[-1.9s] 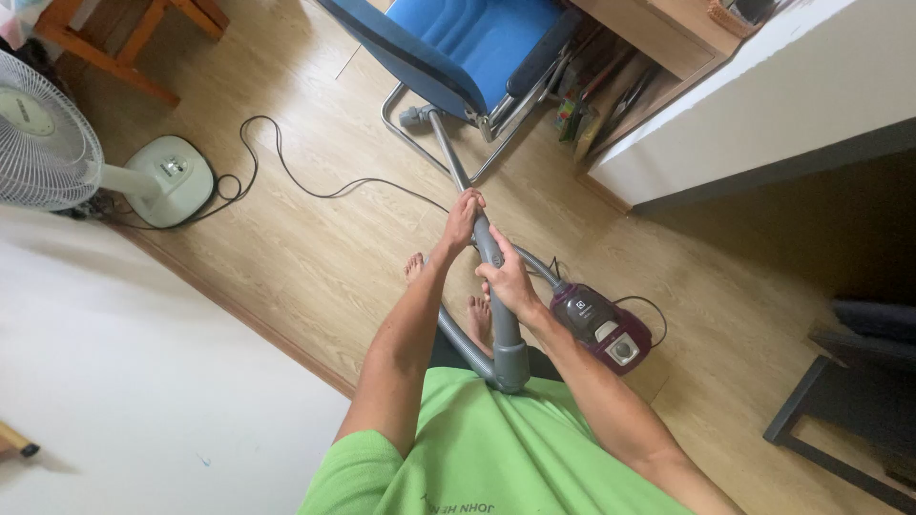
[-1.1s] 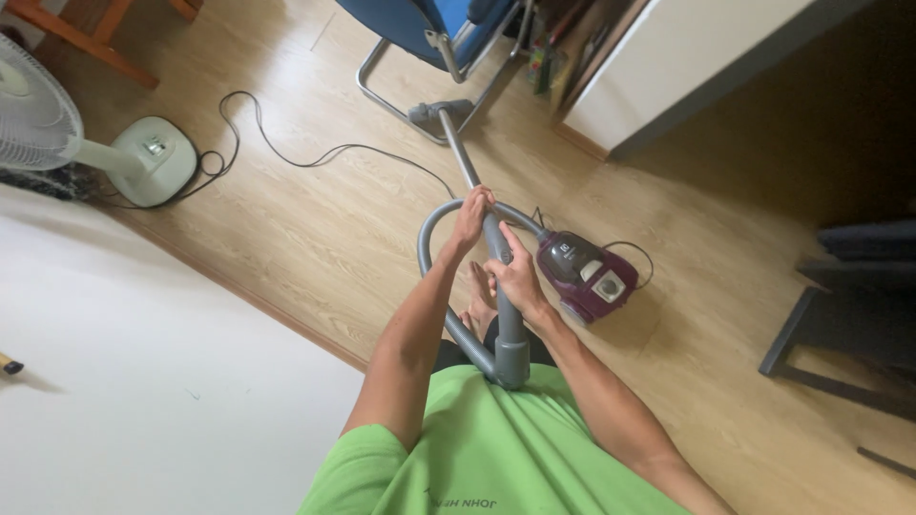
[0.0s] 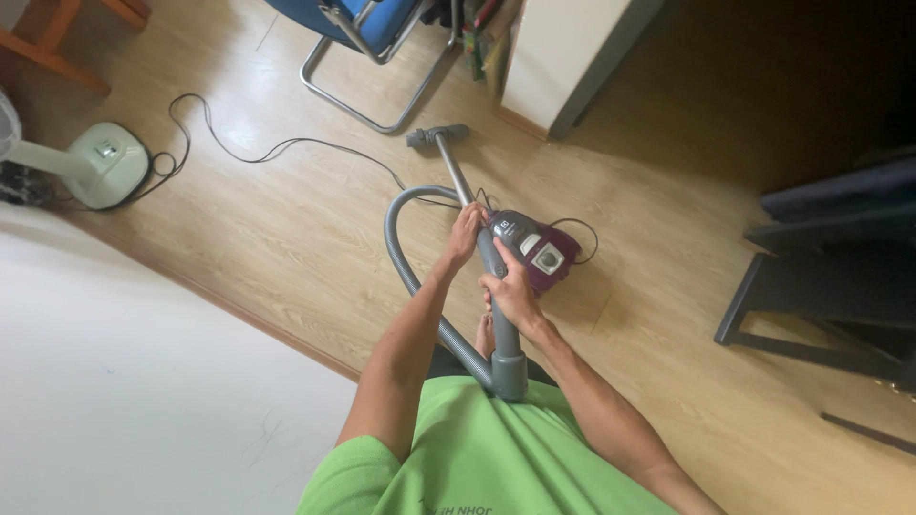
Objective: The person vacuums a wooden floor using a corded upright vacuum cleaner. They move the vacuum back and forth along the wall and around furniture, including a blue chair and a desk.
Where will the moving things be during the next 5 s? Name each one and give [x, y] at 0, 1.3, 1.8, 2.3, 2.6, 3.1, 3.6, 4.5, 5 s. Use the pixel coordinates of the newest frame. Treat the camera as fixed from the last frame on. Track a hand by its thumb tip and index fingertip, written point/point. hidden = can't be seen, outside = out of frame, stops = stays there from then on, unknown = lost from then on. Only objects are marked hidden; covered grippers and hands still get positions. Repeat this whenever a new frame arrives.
purple canister vacuum cleaner with grey wand: [481, 232] [515, 278] [497, 275] [432, 269] [397, 264] [372, 260] [374, 230] [352, 150] [333, 174]
left hand: [476, 212]/[484, 220] [518, 252]/[522, 256] [500, 251]/[500, 252] [431, 248]/[433, 247] [392, 241]/[397, 245] [366, 246]/[370, 247] [372, 218]/[375, 218] [343, 137]/[353, 144] [325, 168]/[334, 174]
right hand: [484, 280]/[496, 237] [508, 332]/[531, 290] [499, 340]/[512, 288] [448, 330]/[439, 275] [420, 318]/[400, 265] [406, 293]/[374, 256] [397, 258]/[370, 223] [363, 170]/[345, 135] [347, 181]/[322, 159]

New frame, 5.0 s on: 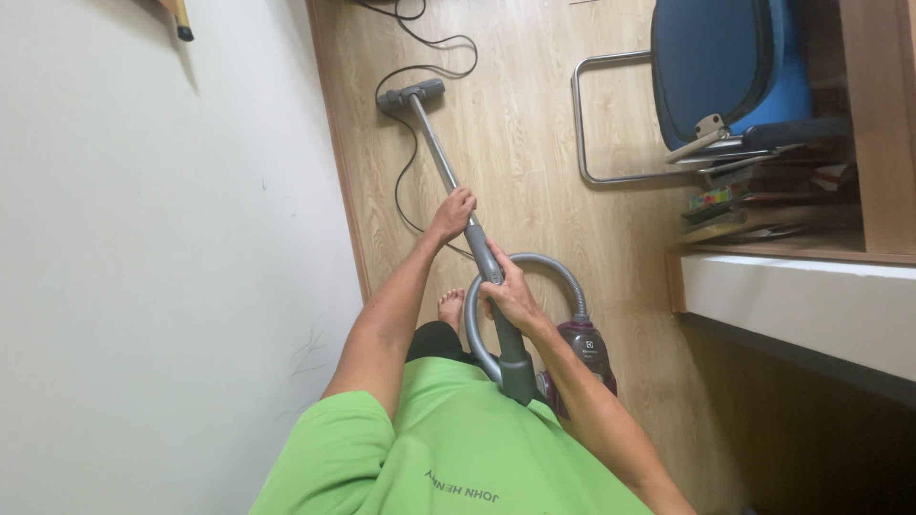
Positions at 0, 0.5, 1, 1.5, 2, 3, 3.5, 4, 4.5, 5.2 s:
purple canister vacuum cleaner with grey wand: [474, 232] [473, 255] [511, 295] [540, 335] [548, 322] [550, 228] [558, 229] [571, 271] [561, 338] [453, 353]
left hand: [470, 199]/[470, 207] [470, 223]/[471, 229] [514, 264]/[514, 264] [548, 303]/[545, 302] [556, 285]/[552, 291] [557, 199]/[559, 205] [561, 198]/[566, 203] [578, 241]/[581, 247] [564, 302]/[563, 302] [458, 310]/[458, 311]
right hand: [483, 290]/[486, 237] [484, 319]/[485, 265] [510, 372]/[528, 319] [532, 415]/[557, 364] [538, 391]/[566, 347] [542, 273]/[568, 240] [549, 271]/[576, 239] [561, 325]/[590, 288] [556, 417]/[582, 370] [453, 441]/[470, 381]

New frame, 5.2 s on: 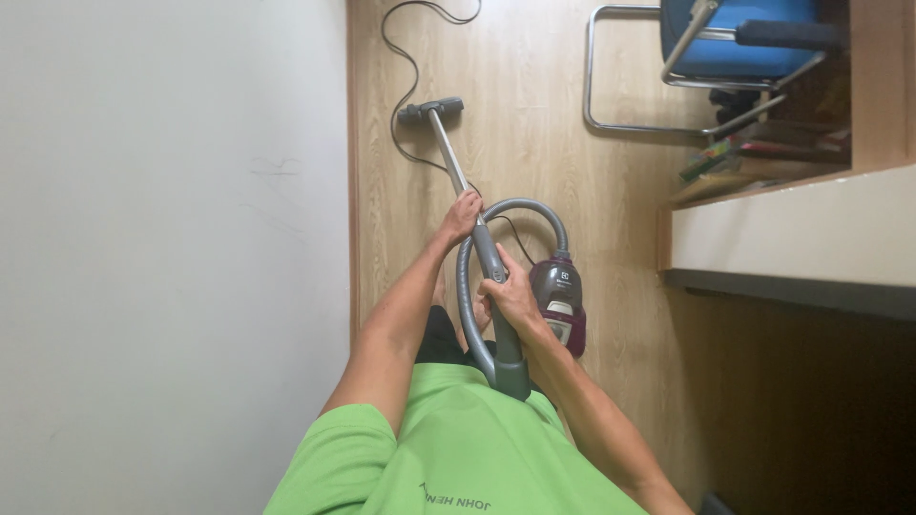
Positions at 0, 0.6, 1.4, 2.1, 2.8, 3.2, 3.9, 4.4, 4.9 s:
purple canister vacuum cleaner with grey wand: [479, 232] [443, 226] [453, 223] [479, 216] [492, 209] [516, 215] [556, 207] [475, 210] [431, 224]
left hand: [481, 206]/[481, 209] [441, 196]/[445, 203] [455, 202]/[458, 201] [482, 183]/[485, 190] [491, 182]/[486, 187] [512, 188]/[505, 194] [563, 184]/[557, 190] [475, 182]/[474, 187] [431, 195]/[434, 192]
right hand: [483, 288]/[498, 243] [443, 278]/[453, 230] [459, 274]/[471, 229] [478, 277]/[496, 228] [510, 260]/[512, 217] [534, 259]/[537, 223] [553, 256]/[574, 216] [478, 259]/[490, 214] [431, 276]/[441, 229]

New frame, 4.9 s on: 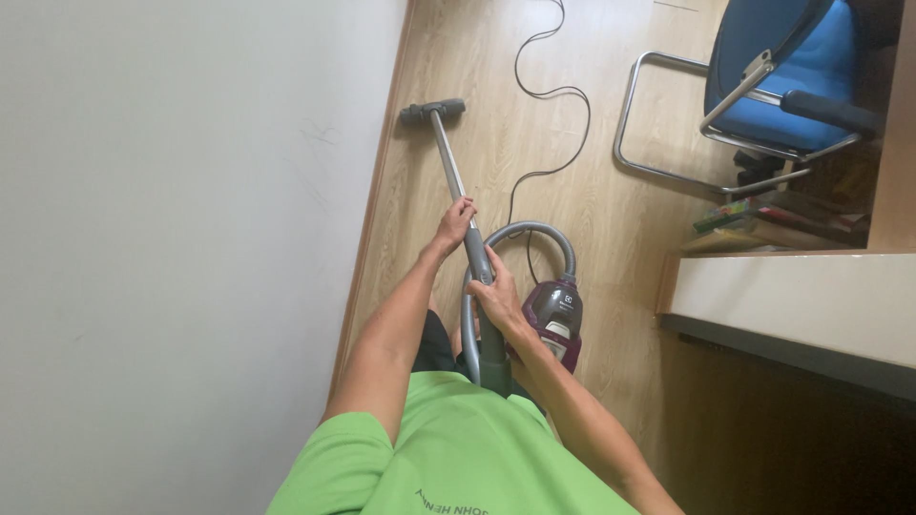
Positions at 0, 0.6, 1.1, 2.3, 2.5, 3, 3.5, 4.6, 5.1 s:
purple canister vacuum cleaner with grey wand: [472, 236] [437, 253] [419, 265] [417, 238] [415, 231] [415, 217] [433, 200] [450, 156] [459, 131]
left hand: [473, 206]/[475, 204] [443, 221]/[446, 224] [430, 238]/[434, 242] [431, 222]/[429, 219] [427, 210]/[426, 210] [425, 194]/[427, 198] [442, 183]/[443, 179] [458, 134]/[459, 135] [465, 108]/[466, 111]
right hand: [471, 289]/[486, 244] [420, 302]/[446, 262] [394, 311]/[424, 270] [405, 239]/[412, 232] [401, 230]/[407, 225] [403, 216]/[408, 214] [422, 198]/[423, 200] [439, 153]/[439, 157] [449, 126]/[450, 130]

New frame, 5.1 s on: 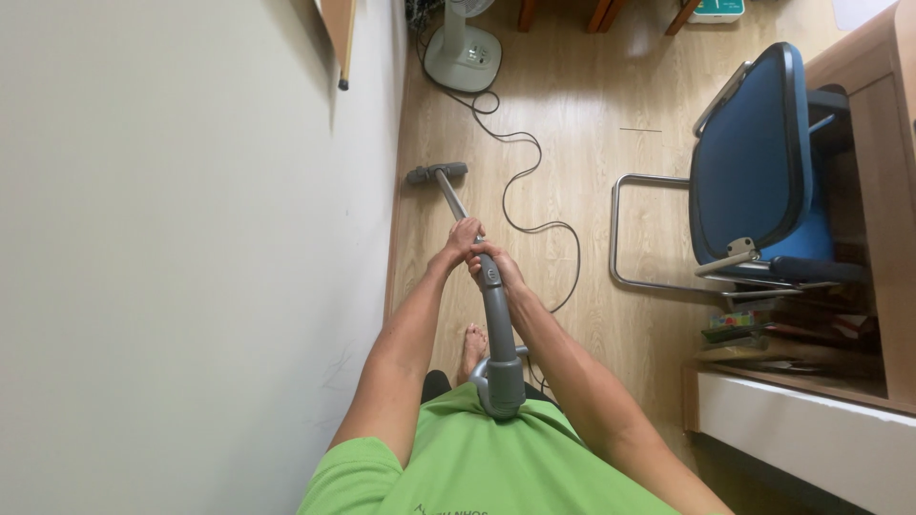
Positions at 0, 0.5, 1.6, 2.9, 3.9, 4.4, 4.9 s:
purple canister vacuum cleaner with grey wand: [481, 248] [529, 232] [559, 241] [486, 283] [596, 348] [598, 352] [539, 327]
left hand: [484, 228]/[484, 230] [533, 209]/[533, 215] [567, 223]/[566, 227] [491, 261]/[492, 267] [606, 332]/[604, 336] [605, 335]/[604, 337] [542, 300]/[542, 311]
right hand: [474, 245]/[475, 248] [526, 228]/[527, 222] [560, 238]/[557, 242] [483, 282]/[482, 284] [599, 344]/[591, 347] [597, 349]/[592, 351] [537, 329]/[534, 332]

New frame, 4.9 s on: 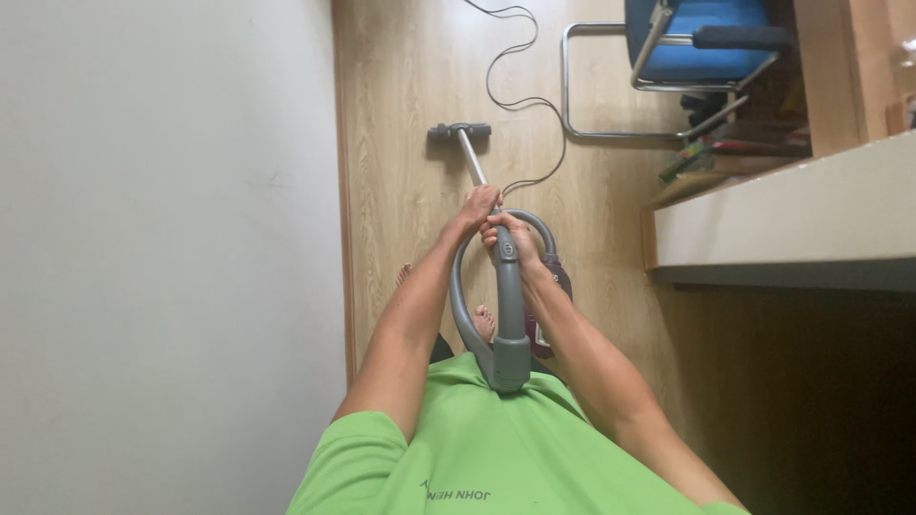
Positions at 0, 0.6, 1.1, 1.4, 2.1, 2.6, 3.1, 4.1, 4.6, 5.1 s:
purple canister vacuum cleaner with grey wand: [497, 216] [431, 229] [428, 236] [433, 238] [494, 251] [525, 238] [564, 220] [599, 219] [598, 244] [607, 272]
left hand: [498, 189]/[500, 201] [430, 202]/[434, 212] [428, 211]/[432, 219] [443, 221]/[444, 223] [497, 230]/[498, 237] [526, 217]/[527, 225] [565, 206]/[564, 209] [600, 209]/[598, 209] [599, 235]/[598, 233] [606, 259]/[604, 257]
right hand: [492, 217]/[490, 221] [421, 233]/[421, 236] [419, 237]/[419, 239] [427, 243]/[428, 244] [488, 251]/[487, 253] [523, 239]/[520, 241] [566, 219]/[562, 222] [604, 216]/[605, 211] [605, 245]/[606, 241] [617, 279]/[615, 261]

